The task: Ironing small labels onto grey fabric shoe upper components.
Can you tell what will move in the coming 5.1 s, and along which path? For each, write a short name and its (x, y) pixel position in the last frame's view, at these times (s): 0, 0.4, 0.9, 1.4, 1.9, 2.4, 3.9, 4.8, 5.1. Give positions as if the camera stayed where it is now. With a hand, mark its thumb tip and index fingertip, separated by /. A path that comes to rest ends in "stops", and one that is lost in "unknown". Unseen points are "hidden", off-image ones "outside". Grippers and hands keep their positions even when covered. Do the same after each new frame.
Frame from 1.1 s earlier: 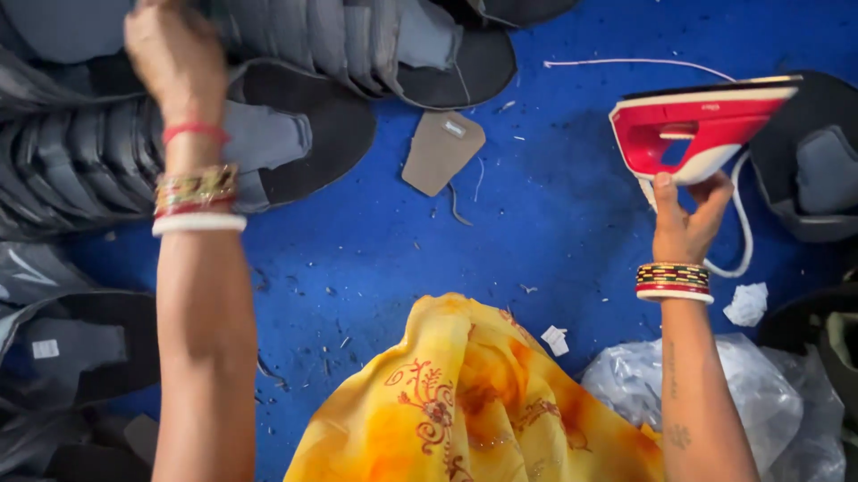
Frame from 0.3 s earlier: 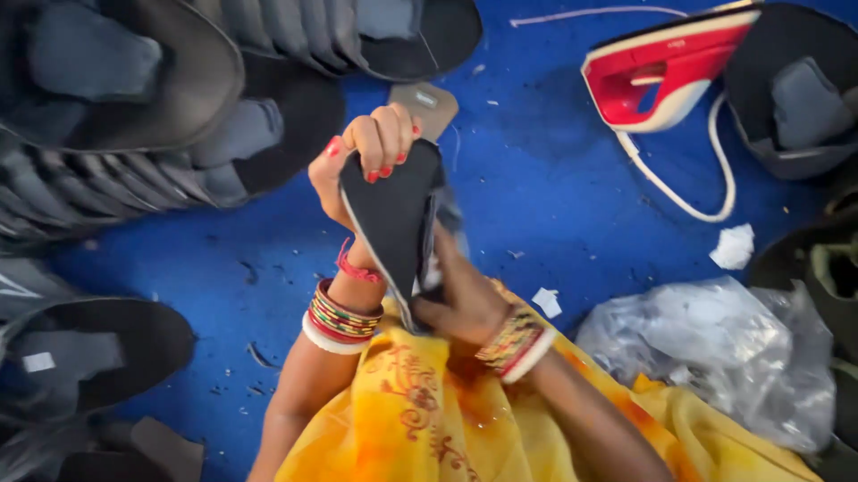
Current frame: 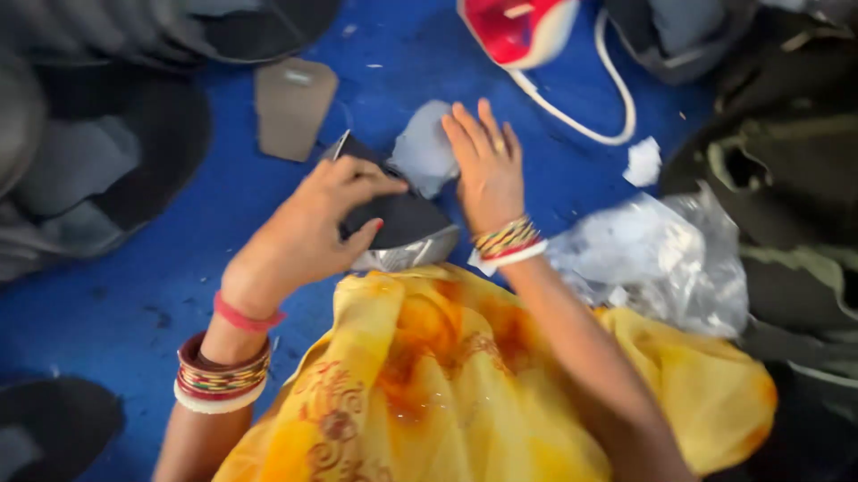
red and white iron: (517, 23) (517, 23) (517, 23) (517, 23) (517, 23) (517, 23) (450, 132) (421, 104) (423, 145)
grey fabric shoe upper: (399, 204) (390, 188) (385, 189) (380, 189) (371, 195) (370, 191) (364, 205) (379, 195) (372, 200)
small white label: hidden hidden (612, 284) (507, 205) (420, 131) (415, 123) (415, 146) hidden hidden
left hand: (375, 221)/(389, 195) (401, 206)/(418, 175) (394, 209)/(417, 175) (399, 216)/(407, 171) (401, 206)/(408, 144) (398, 190)/(410, 130) (406, 207)/(410, 140) (400, 215)/(359, 158) (407, 229)/(323, 139)
right hand: (461, 170)/(443, 125) (609, 286)/(615, 287) (626, 278)/(622, 279) (512, 196)/(502, 193) (424, 121)/(422, 115) (418, 118)/(422, 115) (427, 124)/(474, 107) (395, 102)/(435, 92) (396, 145)/(438, 131)

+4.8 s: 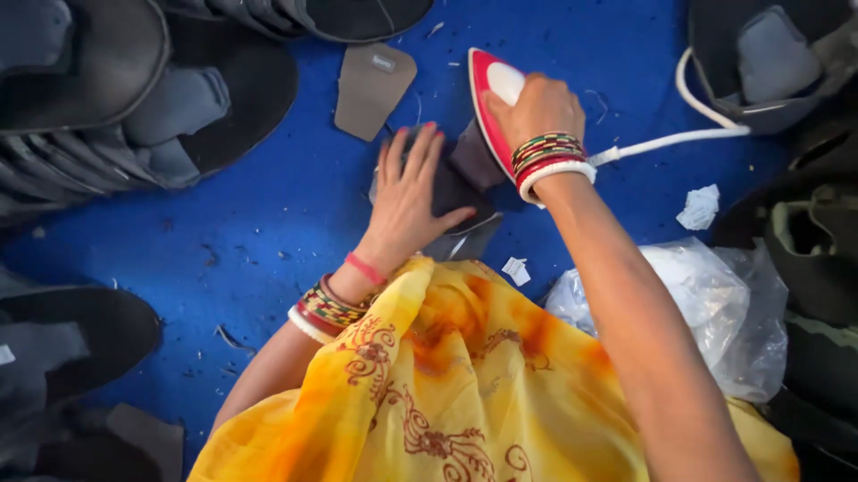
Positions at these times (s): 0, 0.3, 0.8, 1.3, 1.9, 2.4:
red and white iron: (507, 110) (499, 149) outside (595, 56) (610, 55) (610, 55)
grey fabric shoe upper: (449, 185) (441, 188) (383, 162) hidden hidden hidden
grey fabric shoe upper: (64, 54) (64, 54) (64, 54) (64, 54) (350, 135) (451, 204)
left hand: (463, 208)/(441, 146) (466, 223)/(412, 122) (326, 157)/(295, 95) (139, 122)/(209, 132) (221, 199)/(203, 151) (475, 223)/(483, 181)
right hand: (484, 102)/(523, 101) (475, 143)/(516, 138) (547, 9)/(572, 3) (576, 88)/(598, 65) (437, 177)/(452, 130) (526, 158)/(528, 142)

